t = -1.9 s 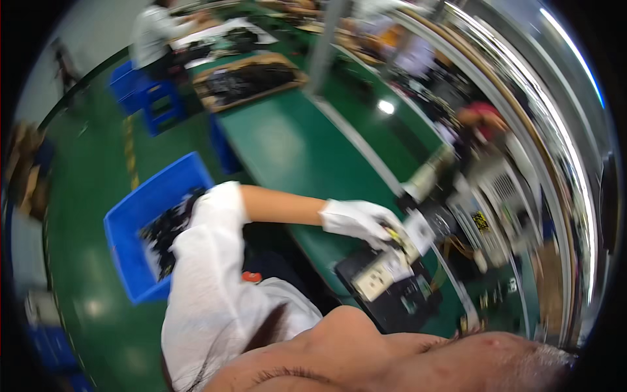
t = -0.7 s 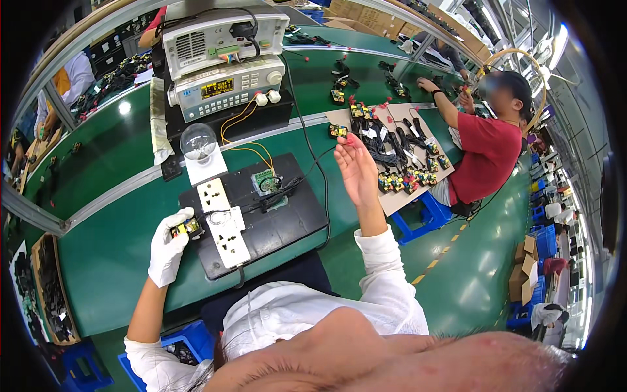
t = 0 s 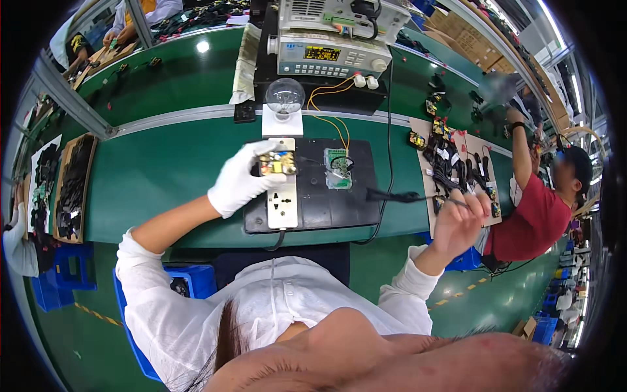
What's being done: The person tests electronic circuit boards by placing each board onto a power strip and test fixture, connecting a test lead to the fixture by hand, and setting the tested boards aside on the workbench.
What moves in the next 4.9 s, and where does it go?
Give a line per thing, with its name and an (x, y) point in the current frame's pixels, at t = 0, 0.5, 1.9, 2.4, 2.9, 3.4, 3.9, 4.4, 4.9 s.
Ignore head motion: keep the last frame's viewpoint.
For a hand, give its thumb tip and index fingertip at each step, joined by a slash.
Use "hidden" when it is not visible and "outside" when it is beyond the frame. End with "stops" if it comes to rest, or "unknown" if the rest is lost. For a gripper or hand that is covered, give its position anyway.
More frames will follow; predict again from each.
open power adapter circuit board with black cable: (277, 164) (280, 172) (286, 179) stops
left hand: (284, 183)/(273, 145) (286, 187)/(270, 160) (285, 198)/(279, 165) stops
right hand: (485, 224)/(483, 214) (442, 224)/(436, 207) (339, 179)/(346, 176) (337, 180)/(346, 176) (336, 181)/(347, 174) (338, 182)/(347, 175) (337, 182)/(347, 175) (338, 182)/(347, 174) (343, 182)/(351, 175)

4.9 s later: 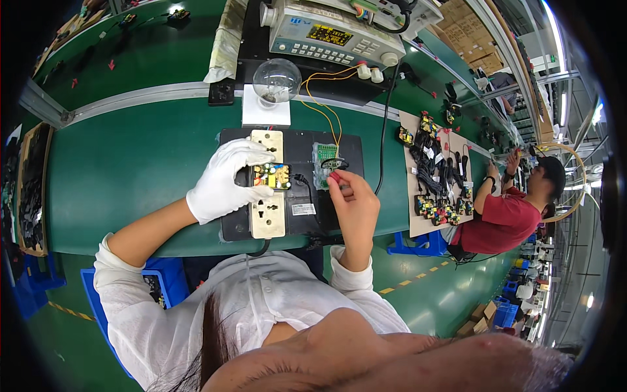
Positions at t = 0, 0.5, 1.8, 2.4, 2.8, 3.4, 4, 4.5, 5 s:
open power adapter circuit board with black cable: (270, 176) (270, 178) (274, 175) (282, 179) (313, 196) (435, 66) (369, 78) (382, 82) (400, 92)
open power adapter circuit board with black cable: hidden hidden (155, 11) (155, 11) (155, 11) (155, 11) hidden hidden (179, 62)
left hand: (266, 197)/(266, 161) (269, 196)/(266, 161) (271, 196)/(269, 160) (287, 202)/(275, 166) (298, 223)/(305, 205) (179, 56)/(172, 41) (150, 51)/(149, 49) (143, 61)/(146, 57) (134, 115)/(137, 107)
right hand: (330, 180)/(339, 173) (326, 177)/(336, 173) (330, 178)/(339, 171) (281, 217)/(283, 190) (292, 228)/(318, 179) (424, 70)/(432, 73) (359, 79)/(373, 84) (377, 82)/(389, 81) (415, 66)/(419, 59)

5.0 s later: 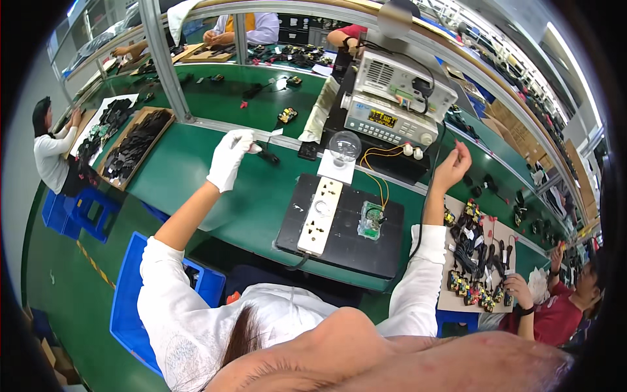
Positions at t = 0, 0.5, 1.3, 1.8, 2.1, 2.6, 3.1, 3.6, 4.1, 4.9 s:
open power adapter circuit board with black cable: (445, 175) (459, 180) stops
open power adapter circuit board with black cable: (287, 116) (289, 127) (301, 128) (295, 128) (281, 127) (271, 145) (300, 173) (317, 191) (323, 200) (323, 196)
left hand: (247, 138)/(250, 135) (269, 182)/(274, 170) (293, 119)/(290, 109) (298, 130)/(297, 126) (275, 122)/(275, 119) (262, 136)/(274, 129) (299, 195)/(310, 171) (327, 223)/(328, 196) (321, 228)/(325, 199) (323, 233)/(329, 200)
right hand: (454, 150)/(458, 143) (346, 185)/(338, 163) (308, 200)/(300, 188) (339, 166)/(323, 159) (363, 147)/(343, 141) (422, 142)/(405, 134) (519, 189)/(508, 157) (482, 274)/(476, 274) (374, 227)/(379, 224) (369, 229)/(378, 226)

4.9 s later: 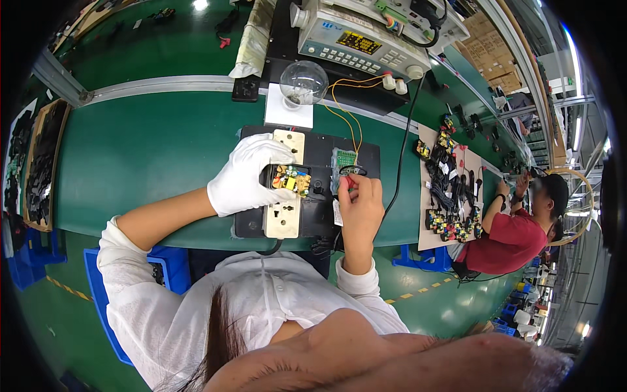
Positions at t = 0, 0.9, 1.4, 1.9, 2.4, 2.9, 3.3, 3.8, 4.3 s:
open power adapter circuit board with black cable: (290, 179) (290, 180) (291, 180) (293, 179) (297, 175) (305, 168) (312, 161) (304, 167) (289, 178)
left hand: (288, 200)/(289, 160) (288, 194)/(286, 162) (290, 197)/(287, 162) (289, 195)/(287, 161) (302, 192)/(295, 158) (307, 183)/(303, 155) (308, 182)/(306, 151) (299, 190)/(300, 164) (286, 196)/(287, 161)
right hand: (341, 181)/(351, 177) (342, 180)/(352, 177) (342, 180)/(351, 177) (344, 180)/(352, 178) (361, 177)/(361, 171) (337, 185)/(338, 186) (344, 173)/(349, 166) (327, 179)/(326, 165) (315, 184)/(317, 173)

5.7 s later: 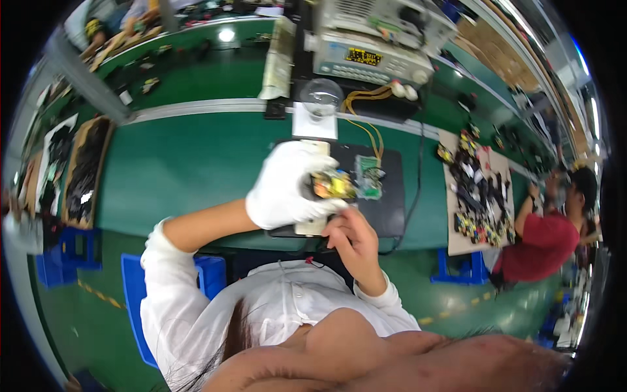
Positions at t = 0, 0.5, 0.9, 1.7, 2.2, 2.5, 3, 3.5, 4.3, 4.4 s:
open power adapter circuit board with black cable: (332, 185) (416, 202) (512, 201) hidden hidden hidden (447, 111) stops
open power adapter circuit board with black cable: (150, 85) (150, 85) (150, 85) (169, 80) (168, 76) (143, 76) (168, 73) (200, 116) (263, 162) (265, 163)
left hand: (339, 204)/(330, 167) (389, 225)/(402, 205) (329, 172)/(328, 146) (177, 83)/(162, 71) (178, 80)/(172, 79) (158, 77)/(151, 61) (281, 74)/outside (212, 134)/(210, 85) (250, 171)/(234, 151) (256, 174)/(239, 153)
right hand: (328, 230)/(335, 202) (387, 225)/(418, 202) (500, 216)/(504, 190) (423, 114)/(428, 111) (421, 114)/(427, 118) (450, 92)/(451, 94) (367, 257)/(275, 219) (439, 196)/(420, 183) (429, 175)/(417, 155) (430, 175)/(420, 153)

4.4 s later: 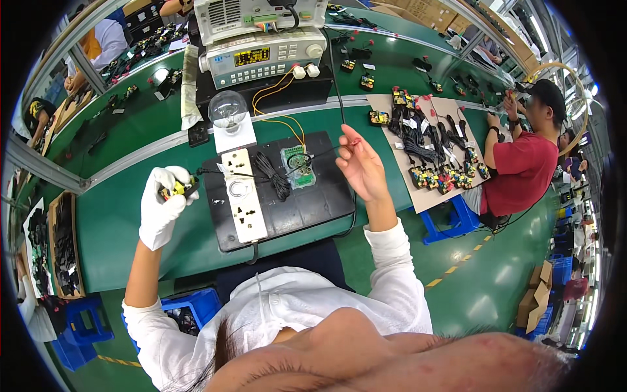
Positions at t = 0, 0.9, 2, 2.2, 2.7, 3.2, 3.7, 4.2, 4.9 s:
open power adapter circuit board with black cable: (178, 189) (189, 187) (219, 187) (225, 185) (233, 183) stops
left hand: (183, 200)/(168, 187) (188, 199)/(189, 171) (257, 196)/(239, 174) (257, 198)/(238, 174) (253, 207)/(241, 176) stops
right hand: (359, 142)/(344, 125) (372, 148)/(374, 139) (365, 211)/(371, 201) (312, 175)/(316, 165) (302, 177)/(309, 171) (302, 180)/(308, 173) stops

